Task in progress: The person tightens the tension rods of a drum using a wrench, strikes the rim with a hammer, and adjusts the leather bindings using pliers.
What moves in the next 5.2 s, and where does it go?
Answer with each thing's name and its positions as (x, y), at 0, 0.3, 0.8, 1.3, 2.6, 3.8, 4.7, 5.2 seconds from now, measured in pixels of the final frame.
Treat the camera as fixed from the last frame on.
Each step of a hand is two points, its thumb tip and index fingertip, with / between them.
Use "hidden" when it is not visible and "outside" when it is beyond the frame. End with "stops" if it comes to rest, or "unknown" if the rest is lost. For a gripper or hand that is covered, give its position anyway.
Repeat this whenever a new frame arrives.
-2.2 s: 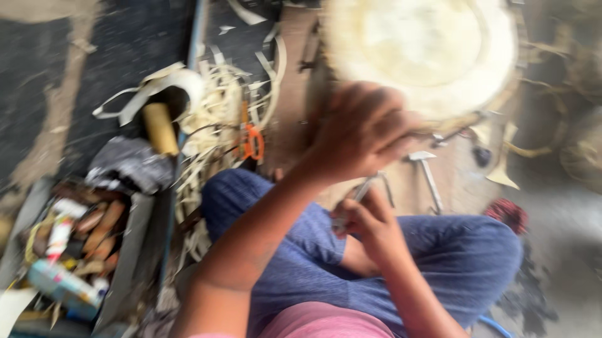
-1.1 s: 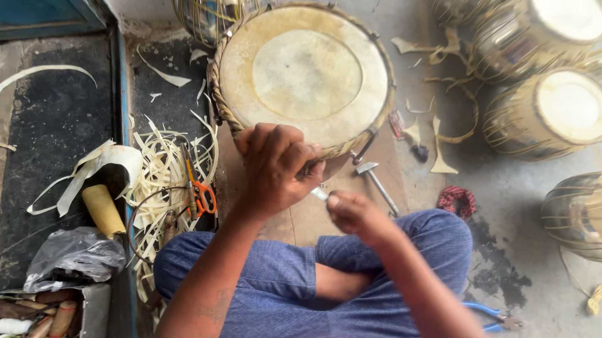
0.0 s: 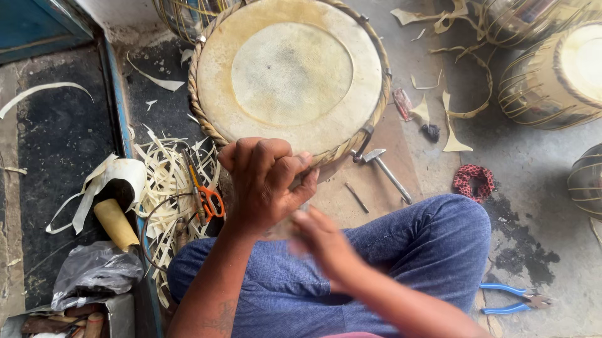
large drum with metal tension rods: (290, 83) (285, 78) (309, 94) (293, 95) (301, 89) (303, 86) (305, 91) (313, 96)
small silver wrench: (302, 214) (314, 201) (320, 247) (310, 229) (300, 203) (299, 236) (329, 233) (288, 231)
left hand: (318, 170)/(309, 160) (306, 168)/(294, 160) (297, 165)/(253, 91) (321, 178)/(294, 116) (324, 175)/(315, 161) (328, 175)/(317, 160) (324, 176)/(315, 162) (331, 187)/(320, 166)
right hand: (306, 218)/(296, 216) (323, 211)/(328, 227) (325, 255)/(323, 269) (304, 239)/(299, 232) (275, 208)/(264, 215) (293, 237)/(291, 235) (333, 247)/(325, 241) (280, 239)/(279, 226)

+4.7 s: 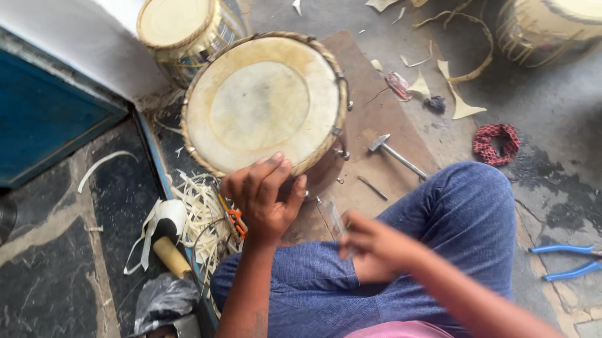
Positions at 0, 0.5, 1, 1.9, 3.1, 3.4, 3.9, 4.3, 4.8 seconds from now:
small silver wrench: (339, 225) (296, 231) (318, 214) (301, 219) (298, 215) (304, 226) (332, 215) (290, 224) (294, 218)
right hand: (343, 237)/(338, 234) (289, 239)/(288, 228) (318, 225)/(314, 231) (296, 221)/(293, 222) (286, 220)/(278, 230) (300, 225)/(296, 232) (343, 224)/(337, 230) (280, 233)/(280, 220) (283, 225)/(278, 216)

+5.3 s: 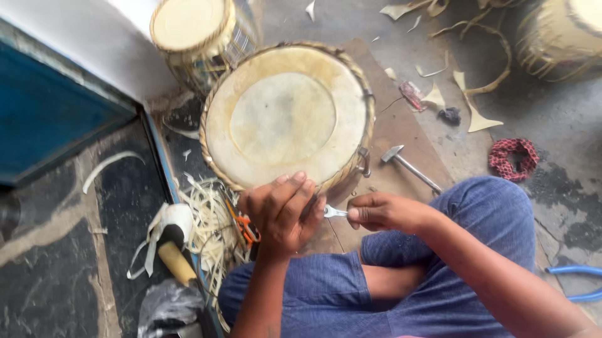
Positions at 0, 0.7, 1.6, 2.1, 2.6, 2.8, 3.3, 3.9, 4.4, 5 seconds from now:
small silver wrench: (341, 214) (317, 235) (307, 228) (350, 232) (304, 229) (321, 231) (340, 243) (326, 234) (329, 254) (352, 214)
left hand: (324, 191)/(312, 180) (323, 193)/(310, 180) (321, 199)/(310, 183) (319, 199)/(307, 183) (325, 199)/(310, 186) (326, 192)/(310, 189) (321, 192)/(307, 191) (328, 194)/(314, 194) (323, 193)/(310, 194) (329, 205)/(317, 206)
right hand: (353, 209)/(360, 223) (313, 235)/(304, 231) (306, 229)/(297, 227) (357, 241)/(353, 246) (297, 226)/(292, 219) (311, 236)/(307, 237) (340, 261)/(338, 260) (323, 239)/(315, 240) (324, 264)/(321, 261) (365, 210)/(364, 218)

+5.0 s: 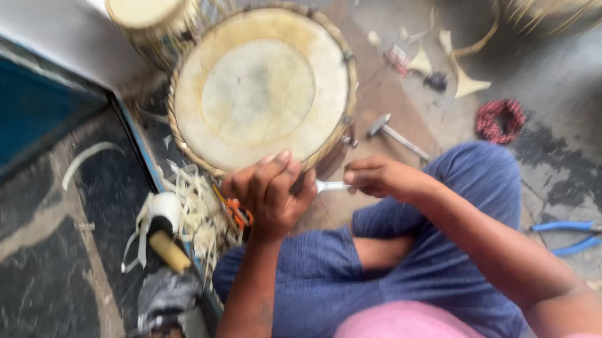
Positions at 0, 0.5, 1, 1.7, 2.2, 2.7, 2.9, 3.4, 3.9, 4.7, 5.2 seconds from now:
large drum with metal tension rods: (262, 95) (257, 106) (251, 101) (253, 106) (252, 105) (251, 97) (256, 102) stops
small silver wrench: (337, 186) (324, 235) (295, 215) (316, 220) (304, 193) (332, 198) (316, 227) (293, 225) (330, 208) (327, 196) (326, 196)
left hand: (309, 176)/(295, 177) (246, 192)/(230, 172) (301, 174)/(285, 165) (303, 171)/(287, 165) (306, 171)/(289, 167) (303, 173)/(284, 170) (303, 170)/(285, 166) (303, 174)/(289, 170) (299, 173)/(284, 170) (303, 180)/(291, 181) (301, 171)/(288, 169)
right hand: (349, 181)/(349, 189) (322, 251)/(322, 239) (285, 212)/(279, 207) (311, 232)/(309, 228) (284, 202)/(273, 204) (339, 202)/(348, 214) (315, 240)/(312, 238) (294, 213)/(282, 207) (330, 219)/(336, 223) (333, 197)/(342, 210) (335, 197)/(337, 213)

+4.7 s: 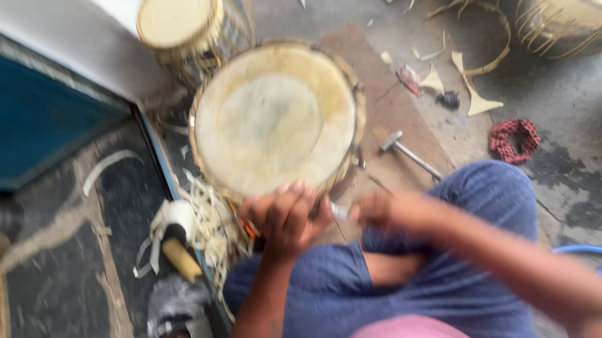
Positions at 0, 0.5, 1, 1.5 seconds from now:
small silver wrench: (343, 212) (343, 213) (328, 248) (322, 212)
left hand: (322, 198)/(311, 200) (321, 189)/(308, 187) stops
right hand: (350, 213)/(359, 227) (352, 214)/(354, 230) (322, 258)/(320, 251) (303, 227)/(290, 226)

